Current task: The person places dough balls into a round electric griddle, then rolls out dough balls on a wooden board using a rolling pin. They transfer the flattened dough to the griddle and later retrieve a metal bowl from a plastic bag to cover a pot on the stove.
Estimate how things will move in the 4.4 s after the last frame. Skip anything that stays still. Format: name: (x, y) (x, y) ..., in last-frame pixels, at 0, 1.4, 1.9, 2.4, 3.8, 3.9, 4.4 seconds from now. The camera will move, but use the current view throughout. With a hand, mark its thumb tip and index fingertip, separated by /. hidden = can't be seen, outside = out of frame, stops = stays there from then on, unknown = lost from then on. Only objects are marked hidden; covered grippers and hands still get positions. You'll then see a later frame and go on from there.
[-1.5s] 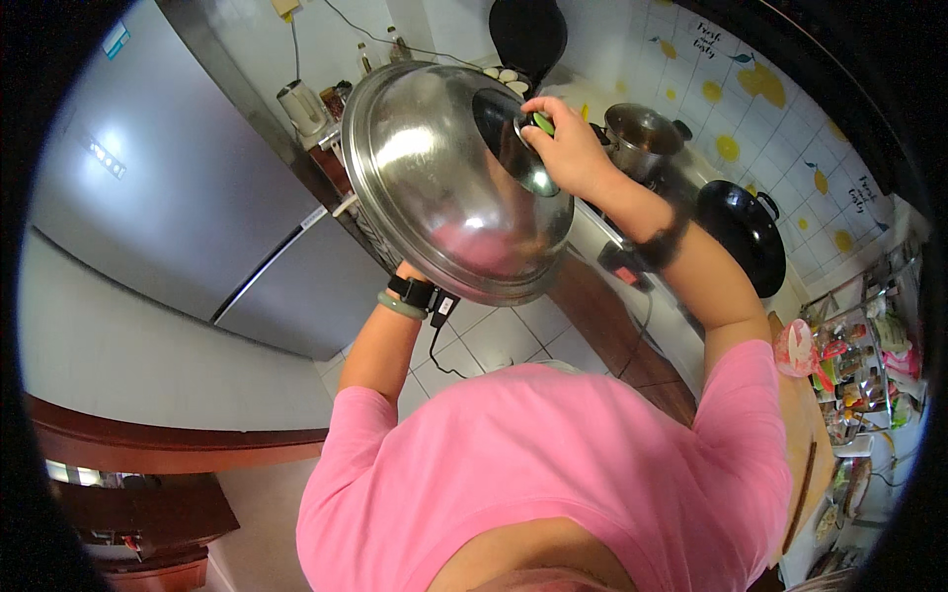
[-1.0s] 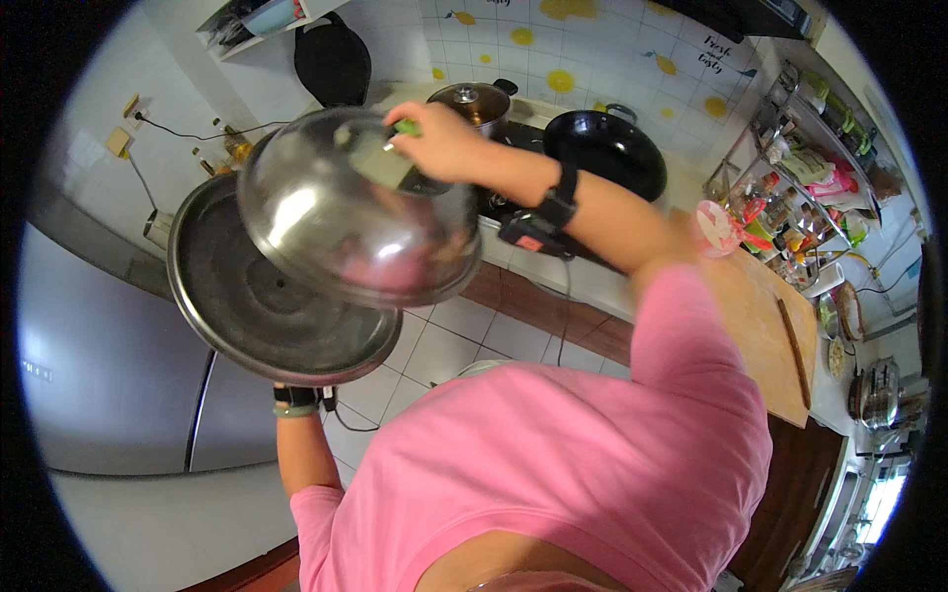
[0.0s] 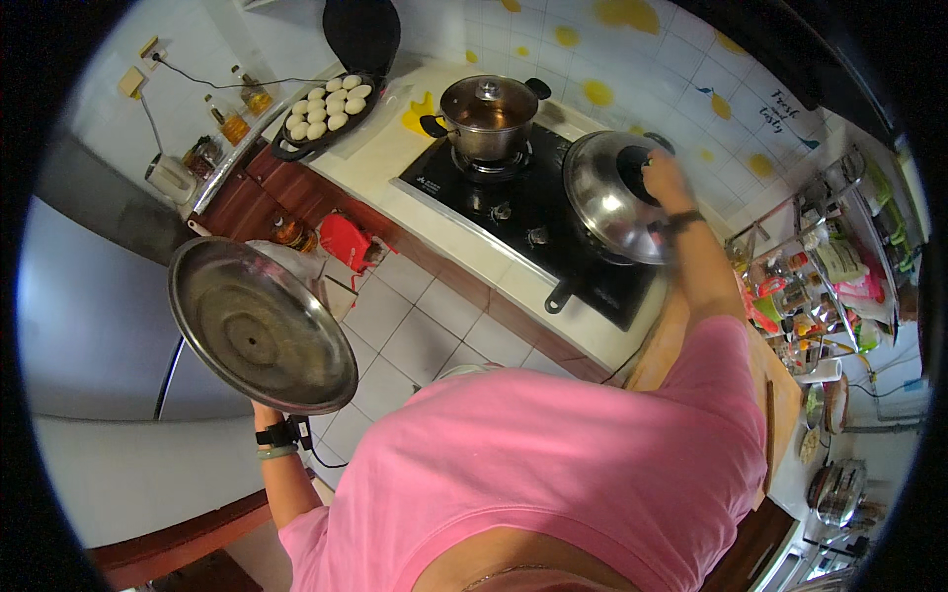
shallow steel lid with red knob: (262, 326) (340, 104) (393, 40) (454, 23) (482, 57) (482, 57) (471, 50)
left hand: (264, 359)/(267, 347) (288, 100)/(292, 82) (372, 34)/(381, 28) (430, 33)/(428, 33) (484, 79)/(464, 75) (485, 80)/(464, 75) (466, 79)/(449, 62)
right hand: (644, 167)/(651, 154) (680, 211)/(690, 190) (707, 270)/(721, 257) (693, 349)/(710, 336) (659, 395)/(670, 387) (659, 393)/(670, 385) (666, 394)/(673, 393)

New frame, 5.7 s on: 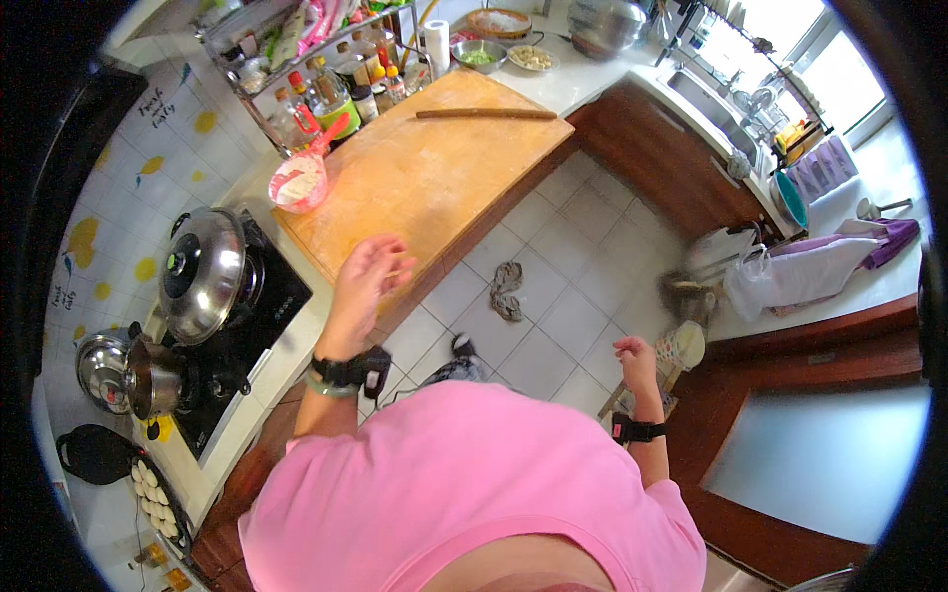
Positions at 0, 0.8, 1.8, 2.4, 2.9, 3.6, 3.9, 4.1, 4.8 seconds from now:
wooden rolling pin: (486, 112) (486, 112) (486, 112) (486, 112) (486, 112) (494, 108) (566, 95) (609, 121) (545, 176)
red plastic flour scoop: (299, 182) (299, 182) (299, 182) (299, 182) (299, 182) (285, 211) (286, 219) (294, 221) (452, 235)
brown wooden cabinet door: (545, 166) (545, 166) (545, 166) (545, 166) (545, 166) (545, 166) (545, 166) (545, 166) (568, 131)
left hand: (390, 254)/(395, 240) (469, 239)/(462, 239) (606, 151)/(602, 146) (444, 197)/(449, 205) (334, 210)/(340, 209) (292, 182)/(301, 177) (299, 192)/(303, 202) (310, 210)/(310, 221) (451, 262)/(461, 255)
right hand: (622, 350)/(616, 343) (649, 268)/(645, 267) (641, 170)/(635, 175) (626, 130)/(621, 131) (533, 141)/(522, 125) (541, 148)/(548, 147) (594, 160)/(600, 164) (624, 181)/(628, 187) (555, 170)/(548, 170)

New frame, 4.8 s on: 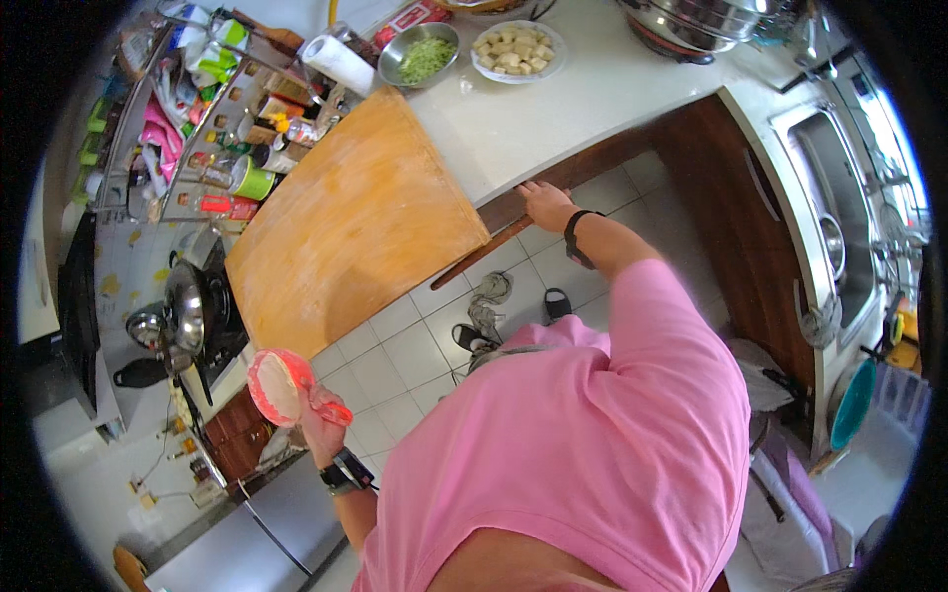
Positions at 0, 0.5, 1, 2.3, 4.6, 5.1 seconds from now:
wooden rolling pin: (492, 244) (495, 263) (436, 320) hidden hidden hidden
red plastic flour scoop: (280, 386) (322, 447) (335, 461) (391, 468) hidden hidden
brown wooden cabinet door: (555, 178) (542, 207) (486, 263) (506, 346) (543, 195) hidden
left hand: (297, 386)/(302, 385) (341, 444)/(346, 444) (351, 458)/(356, 459) (408, 474)/(418, 485) unknown
right hand: (541, 215)/(536, 210) (541, 237)/(535, 226) (476, 311)/(478, 299) (487, 212)/(488, 201) (558, 177)/(562, 160) (507, 169)/(508, 126)

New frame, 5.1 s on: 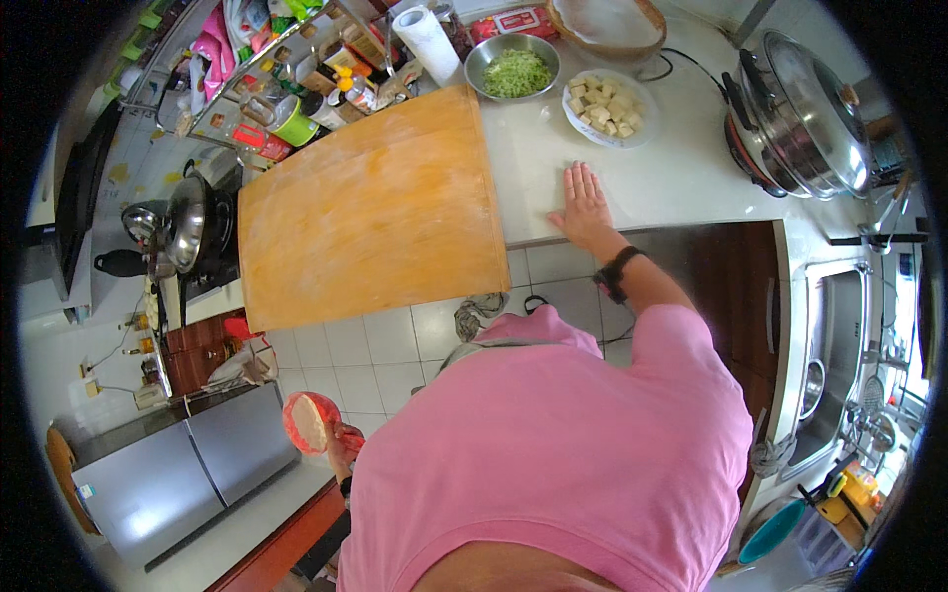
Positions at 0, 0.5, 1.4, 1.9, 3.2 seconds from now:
red plastic flour scoop: hidden hidden (326, 390) (336, 385) (349, 380)
right hand: (549, 212)/(567, 170) (538, 262)/(507, 236) (554, 261)/(520, 239) (609, 193)/(596, 213) (429, 243)/(418, 223)

